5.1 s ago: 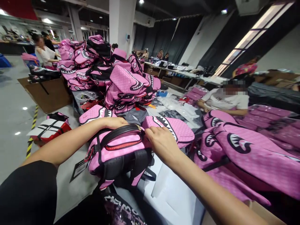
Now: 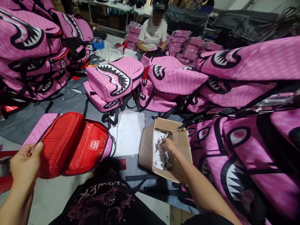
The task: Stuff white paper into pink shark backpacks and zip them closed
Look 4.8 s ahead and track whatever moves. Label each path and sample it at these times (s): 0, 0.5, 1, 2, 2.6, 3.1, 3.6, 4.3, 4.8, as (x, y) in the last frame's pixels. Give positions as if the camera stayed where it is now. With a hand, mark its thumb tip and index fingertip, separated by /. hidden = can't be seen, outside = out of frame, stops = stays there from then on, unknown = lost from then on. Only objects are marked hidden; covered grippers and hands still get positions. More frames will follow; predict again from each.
pink shark backpack: (68, 144) (63, 145) (50, 145) (61, 138) (48, 142) (23, 149) (17, 147) (27, 141) (29, 139)
white paper sheet: (127, 133) (127, 133) (127, 133) (132, 132) (133, 126) (103, 131) (96, 139) (105, 139) (104, 142)
small white sachet: (161, 144) (173, 138) hidden hidden hidden hidden hidden hidden hidden
left hand: (43, 144)/(41, 144) (58, 137)/(58, 135) (21, 137)/(32, 137) (42, 136)/(42, 135) (40, 136)/(45, 135) (37, 136)/(44, 136) (30, 136)/(38, 137) (31, 135)/(40, 135) (32, 135)/(37, 138)
right hand: (159, 146)/(159, 145) (174, 133)/(176, 132) (50, 139)/(54, 141) (140, 125)/(143, 126) (132, 120)/(134, 118) (80, 134)/(81, 132) (73, 143)/(75, 134) (86, 142)/(85, 132) (83, 145)/(85, 129)

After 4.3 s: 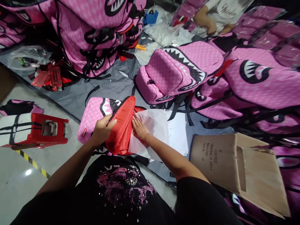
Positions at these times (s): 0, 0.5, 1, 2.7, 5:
pink shark backpack: (110, 125) (113, 123) (116, 125) (119, 126) (120, 125)
white paper sheet: (149, 133) (147, 135) (147, 130) (143, 128) (147, 127)
left hand: (116, 121)/(118, 120) (117, 120)/(116, 124) (121, 122)/(118, 128) (127, 125)/(124, 132) unknown
right hand: (133, 132)/(132, 121) (130, 133)/(131, 118) (131, 134)/(130, 121) (126, 136)/(123, 126) (157, 131)/(156, 133)

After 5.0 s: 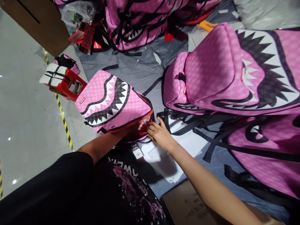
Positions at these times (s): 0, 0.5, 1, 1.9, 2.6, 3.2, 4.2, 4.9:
pink shark backpack: (114, 105) (115, 105) (116, 106) (114, 106) (108, 110) (109, 107) (113, 106) (109, 115)
right hand: (148, 132)/(147, 133) (149, 132)/(146, 134) (151, 130)/(146, 129) (114, 127)/(118, 130) (120, 130)/(123, 131) (142, 135)/(145, 135) (115, 135)/(113, 136) (107, 130)/(112, 138)

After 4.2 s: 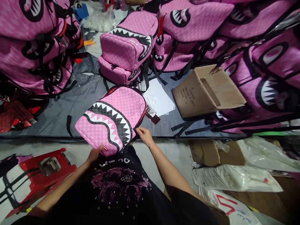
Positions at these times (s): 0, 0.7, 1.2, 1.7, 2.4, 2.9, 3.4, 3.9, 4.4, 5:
pink shark backpack: (112, 121) (125, 121) (123, 118) (117, 122) (125, 121) (102, 122) (101, 116) (102, 112) (108, 100) (119, 104)
left hand: (104, 142)/(106, 150) (102, 145)/(106, 145) (98, 140)/(100, 141) (95, 141)/(96, 145) (121, 130)/(117, 114) (89, 92)/(86, 94) (78, 72)/(73, 91) (70, 67)/(77, 89) (57, 47)/(75, 67) (68, 62)/(91, 72)
right hand: (136, 129)/(136, 133) (132, 130)/(138, 132) (129, 132)/(136, 136) (152, 117)/(149, 117) (134, 70)/(144, 75) (127, 69)/(134, 78) (123, 64)/(124, 70) (109, 54)/(114, 63) (90, 77)/(94, 85) (101, 82)/(110, 90)

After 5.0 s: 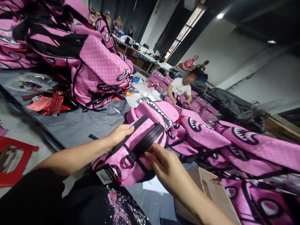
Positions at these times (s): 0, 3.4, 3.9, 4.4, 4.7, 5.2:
pink shark backpack: (131, 153) (226, 122) stops
pink shark backpack: (104, 63) (113, 71) (101, 154) (95, 143) (94, 143) (98, 144)
left hand: (138, 127)/(138, 131) (125, 60)/(123, 51) (77, 157)/(89, 154) (107, 161)/(111, 148) (120, 168)/(121, 155) (123, 165)/(121, 156)
right hand: (150, 154)/(152, 162) (173, 139)/(166, 141) (143, 150)/(131, 154) (141, 165)/(140, 165) (155, 167)/(151, 164) (131, 162)/(128, 158)

